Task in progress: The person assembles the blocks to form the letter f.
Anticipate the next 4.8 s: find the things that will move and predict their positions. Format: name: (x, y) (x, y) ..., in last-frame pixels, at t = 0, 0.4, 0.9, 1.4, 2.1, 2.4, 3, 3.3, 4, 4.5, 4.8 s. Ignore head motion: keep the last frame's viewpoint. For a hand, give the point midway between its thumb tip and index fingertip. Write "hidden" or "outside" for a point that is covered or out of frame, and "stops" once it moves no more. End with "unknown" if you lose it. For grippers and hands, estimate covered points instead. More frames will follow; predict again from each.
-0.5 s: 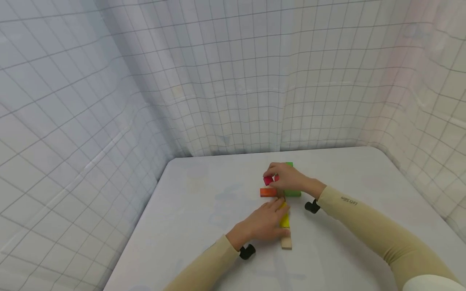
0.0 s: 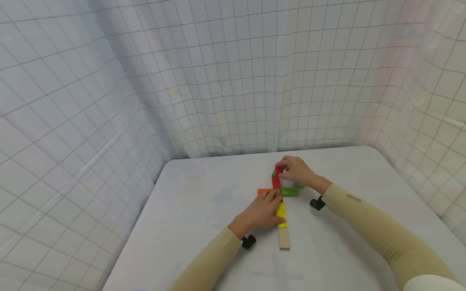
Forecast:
magenta square block: (278, 171) (288, 165) (296, 164) stops
right hand: (269, 171) (279, 166) (288, 165) (288, 166) (286, 167) (286, 167) (286, 167) (286, 165) (289, 167) (291, 180) (291, 184)

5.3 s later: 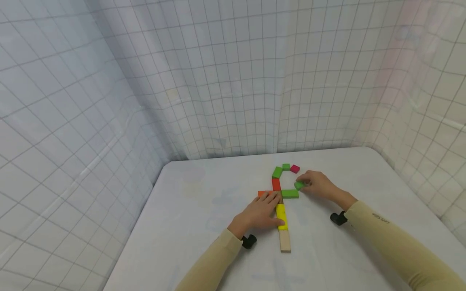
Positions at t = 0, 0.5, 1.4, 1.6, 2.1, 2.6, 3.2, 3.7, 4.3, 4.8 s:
small green square block: (299, 185) (300, 185) (301, 181) (301, 181) (301, 179) (303, 178) (303, 175) stops
right hand: (291, 186) (292, 185) (293, 182) (293, 182) (294, 180) (295, 178) stops

